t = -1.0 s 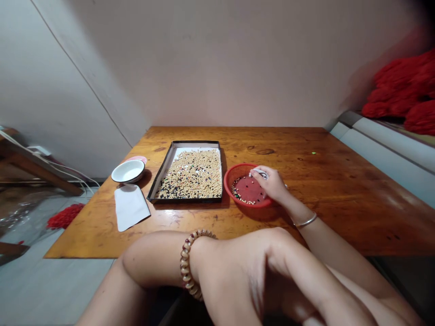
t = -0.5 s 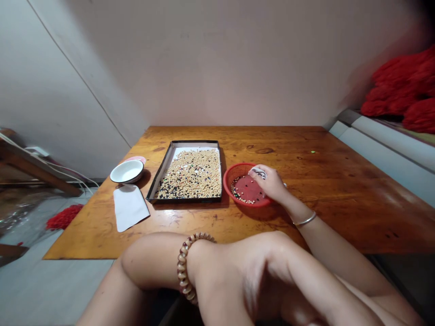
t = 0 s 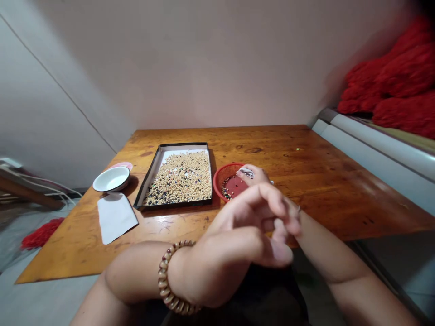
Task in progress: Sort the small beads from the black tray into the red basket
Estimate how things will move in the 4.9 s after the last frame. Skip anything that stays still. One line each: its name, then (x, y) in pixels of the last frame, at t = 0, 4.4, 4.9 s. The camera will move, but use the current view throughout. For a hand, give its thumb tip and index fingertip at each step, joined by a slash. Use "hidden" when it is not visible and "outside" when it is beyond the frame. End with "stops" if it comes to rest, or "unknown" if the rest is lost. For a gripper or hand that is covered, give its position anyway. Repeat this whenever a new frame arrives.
white wiping cloth: (247, 173) (260, 171) (261, 171)
left hand: (288, 270)/(281, 228) outside/(296, 262) (201, 177)/(198, 179)
right hand: (237, 173)/(239, 175) (254, 160)/(251, 165) (257, 159)/(252, 164)

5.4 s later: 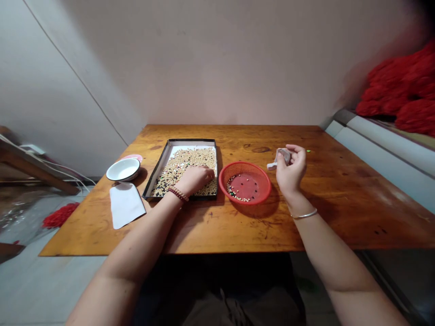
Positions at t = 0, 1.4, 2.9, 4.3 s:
white wiping cloth: (281, 158) (243, 183) (242, 190) (259, 179)
left hand: (212, 177)/(211, 178) (234, 186)/(229, 185) (233, 185)/(233, 182) (218, 168)/(219, 164)
right hand: (280, 153)/(285, 146) (242, 176)/(238, 186) (235, 186)/(234, 184) (261, 159)/(260, 159)

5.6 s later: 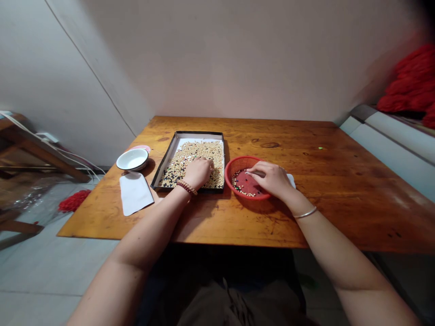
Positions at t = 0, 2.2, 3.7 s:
white wiping cloth: (271, 177) (273, 175) (288, 159)
left hand: (213, 168)/(211, 169) (201, 197)/(198, 190) (214, 149)/(211, 149)
right hand: (250, 173)/(247, 174) (251, 171)/(252, 171) (306, 140)/(302, 152)

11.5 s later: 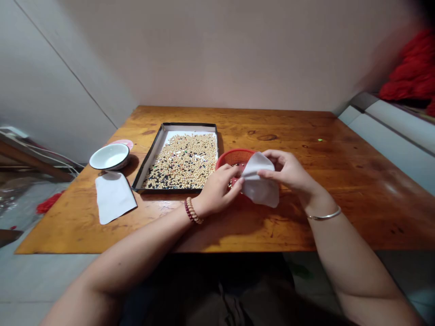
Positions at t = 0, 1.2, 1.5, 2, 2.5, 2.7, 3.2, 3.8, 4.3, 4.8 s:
white wiping cloth: (260, 180) (251, 155) (246, 157) (248, 159) (251, 158) (250, 164) (249, 172) (249, 184) (293, 147) (279, 142)
left hand: (245, 181)/(242, 184) (205, 163)/(204, 162) (204, 167)/(205, 164) (203, 161)/(202, 165) (237, 180)/(240, 166) (232, 176)/(237, 167) (237, 183)/(241, 178) (233, 175)/(234, 171) (195, 158)/(195, 160) (202, 161)/(203, 164)
right hand: (256, 177)/(255, 164) (260, 159)/(253, 158) (259, 167)/(250, 167) (257, 161)/(255, 162) (247, 169)/(243, 170) (245, 176)/(240, 180) (244, 180)/(239, 179) (246, 176)/(243, 176) (308, 139)/(306, 140) (279, 151)/(279, 151)

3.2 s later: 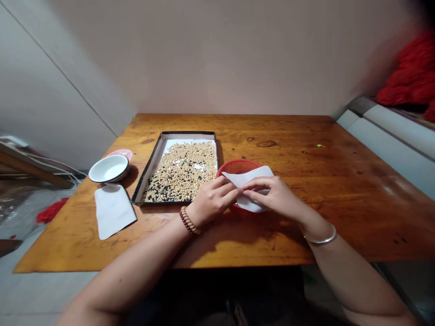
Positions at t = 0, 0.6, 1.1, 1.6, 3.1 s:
white wiping cloth: (249, 184) (250, 197) (293, 159) (279, 153) (257, 175)
left hand: (238, 196)/(242, 191) (234, 188)/(235, 183) (195, 168)/(195, 170) (202, 171)/(203, 173) (208, 176)/(205, 176)
right hand: (245, 193)/(240, 191) (246, 189)/(244, 188) (308, 152)/(306, 152) (279, 162)/(279, 161) (246, 180)/(245, 182)

